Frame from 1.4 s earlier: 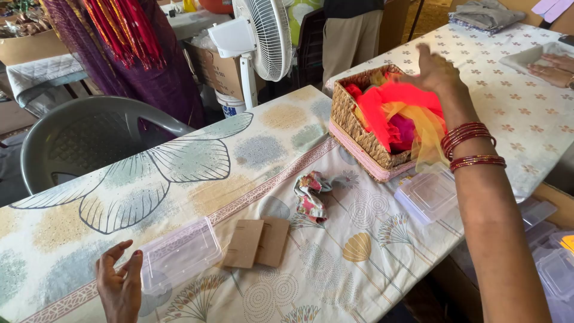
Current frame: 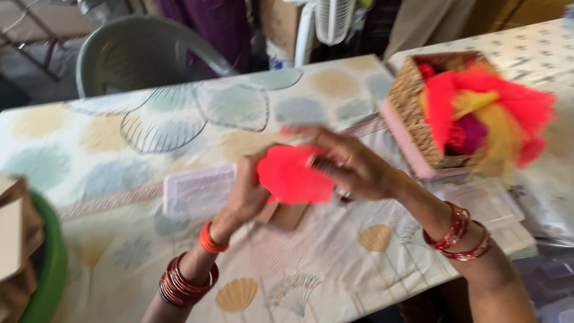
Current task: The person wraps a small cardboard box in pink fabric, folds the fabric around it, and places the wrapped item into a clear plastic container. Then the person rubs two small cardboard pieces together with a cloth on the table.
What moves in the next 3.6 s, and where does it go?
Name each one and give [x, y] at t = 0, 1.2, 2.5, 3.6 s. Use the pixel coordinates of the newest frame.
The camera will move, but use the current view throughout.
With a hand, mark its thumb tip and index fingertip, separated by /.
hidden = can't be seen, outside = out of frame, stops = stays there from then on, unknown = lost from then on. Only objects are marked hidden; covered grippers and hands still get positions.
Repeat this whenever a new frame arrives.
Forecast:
pink mesh fabric: [294, 174] [164, 230] [199, 222] [205, 215]
larger clear plastic container: [199, 190] [199, 190] [242, 177] [244, 171]
left hand: [289, 180]/[287, 153] [149, 192]/[168, 184] [195, 179]/[209, 174] [192, 182]/[206, 171]
right hand: [305, 176]/[286, 159] [255, 208]/[251, 184] [271, 226]/[271, 173] [272, 203]/[272, 159]

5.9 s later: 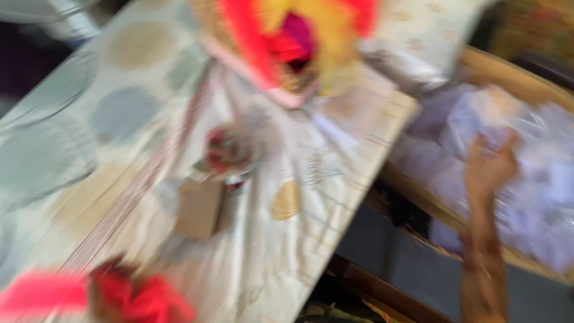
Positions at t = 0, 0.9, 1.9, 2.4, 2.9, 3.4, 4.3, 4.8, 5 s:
pink mesh fabric: hidden outside [130, 292] [174, 309] [170, 288] [145, 296] [142, 316] outside [155, 313]
small clear plastic container: [483, 124] [96, 244] [96, 244] [96, 244] [96, 244] [96, 244] [123, 206] [194, 135] [192, 131]
right hand: [477, 142]/[497, 139] [184, 165]/[166, 169] [132, 238]/[126, 250] [124, 283]/[118, 297] [154, 212]/[151, 219] [179, 198]/[181, 193] [176, 197]/[118, 165] [175, 164]/[151, 111] [133, 235]/[115, 192]

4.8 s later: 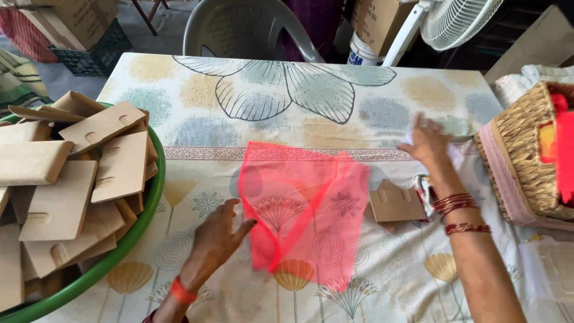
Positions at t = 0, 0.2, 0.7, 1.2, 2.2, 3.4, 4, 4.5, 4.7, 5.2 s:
pink mesh fabric: [303, 211] [307, 214] [278, 212] [298, 189] [309, 228] [303, 215] [308, 209] [322, 194] [322, 195] [317, 200]
left hand: [251, 220]/[242, 202] [262, 222]/[261, 201] [245, 158]/[226, 144] [286, 107]/[281, 106] [300, 132]/[298, 124] [274, 138]/[269, 138] [269, 134]/[264, 135] [273, 142]/[265, 129] [272, 193]/[255, 171] [256, 256]/[257, 229]
right hand: [394, 155]/[420, 117] [338, 165]/[350, 137] [341, 200]/[343, 196] [373, 230]/[372, 203] [384, 305]/[379, 304] [324, 154]/[319, 138] [368, 149]/[360, 143] [384, 148]/[372, 146] [395, 200]/[388, 161] [403, 244]/[381, 183]

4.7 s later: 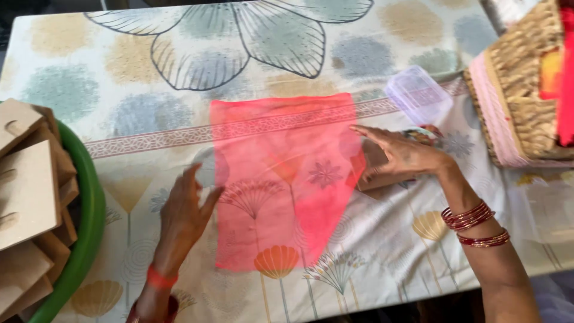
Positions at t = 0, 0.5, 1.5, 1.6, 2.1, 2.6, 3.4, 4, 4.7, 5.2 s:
pink mesh fabric: [283, 179] [277, 188] [313, 192] [320, 194] [323, 201] [325, 206] [325, 206] [325, 206] [305, 208] [321, 203]
small brown cardboard piece: [381, 172] [381, 172] [381, 172] [381, 172] [412, 164] [318, 165] [323, 179] [326, 186] stops
small brown cardboard piece: [377, 190] [377, 190] [377, 190] [377, 190] [377, 190] [377, 190] [417, 177] [439, 175] [314, 181] [322, 174]
left hand: [224, 189]/[200, 165] [217, 260]/[213, 232] [365, 287]/[379, 285] [373, 297]/[390, 295] [334, 222]/[337, 202] [311, 228]/[303, 205] [310, 199]/[309, 182] [324, 181]/[324, 162] [290, 164]/[291, 151] [307, 168]/[304, 150]
right hand: [362, 172]/[352, 129] [375, 214]/[347, 153] [417, 175]/[379, 154] [409, 173]/[377, 157] [437, 155]/[417, 150] [331, 171]/[319, 157] [397, 191]/[392, 139] [397, 159]/[405, 147] [329, 197]/[336, 145] [378, 154]/[370, 139]

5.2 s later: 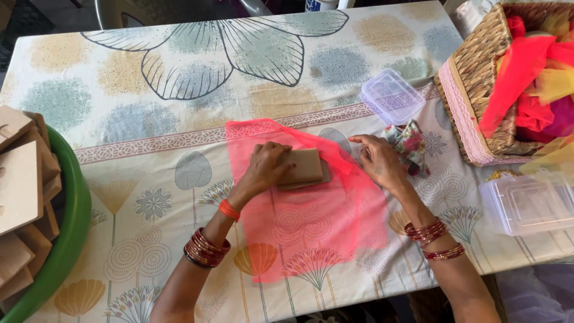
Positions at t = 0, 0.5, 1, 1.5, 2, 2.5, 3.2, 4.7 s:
small brown cardboard piece: [305, 181] [309, 178] [312, 174] [313, 176] [297, 179] [297, 179] [297, 179] [288, 171]
left hand: [291, 166]/[289, 148] [302, 186]/[295, 147] [307, 190]/[301, 148] [305, 191]/[302, 151] [267, 136]/[249, 115] [239, 119]/[229, 119] [231, 146]/[222, 143] [279, 189]/[274, 142]
right hand: [359, 152]/[351, 137] [341, 138]/[342, 134] [342, 129]/[343, 125] [341, 129]/[343, 125] [345, 112]/[347, 108] [334, 100]/[335, 98] [353, 135]/[351, 130] [307, 181]/[297, 140]

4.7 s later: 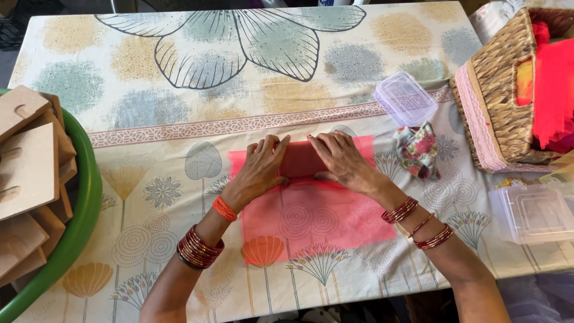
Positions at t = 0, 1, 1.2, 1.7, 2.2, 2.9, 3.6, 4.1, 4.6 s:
pink mesh fabric: [309, 197] [309, 209] [313, 211] [315, 213] [321, 231] [324, 247] [315, 181] [312, 187] [298, 188]
small brown cardboard piece: [302, 166] [305, 194] [309, 195] [315, 204] [318, 235] [322, 250] [315, 186] [311, 191] [299, 192]
small brown cardboard piece: [302, 158] [305, 188] [309, 189] [315, 200] [318, 230] [322, 247] [315, 182] [311, 187] [300, 188]
left hand: [290, 184]/[288, 136] [296, 223]/[302, 204] [299, 209]/[300, 178] [304, 221]/[300, 184] [287, 245]/[304, 227] [312, 274]/[303, 229] [278, 180]/[307, 171] [278, 188]/[305, 175] [271, 183]/[282, 177]
right hand: [318, 178]/[311, 136] [329, 216]/[320, 199] [327, 203]/[317, 175] [333, 212]/[324, 177] [349, 243]/[331, 230] [342, 270]/[342, 229] [354, 170]/[336, 155] [352, 174]/[327, 160] [307, 184]/[312, 174]

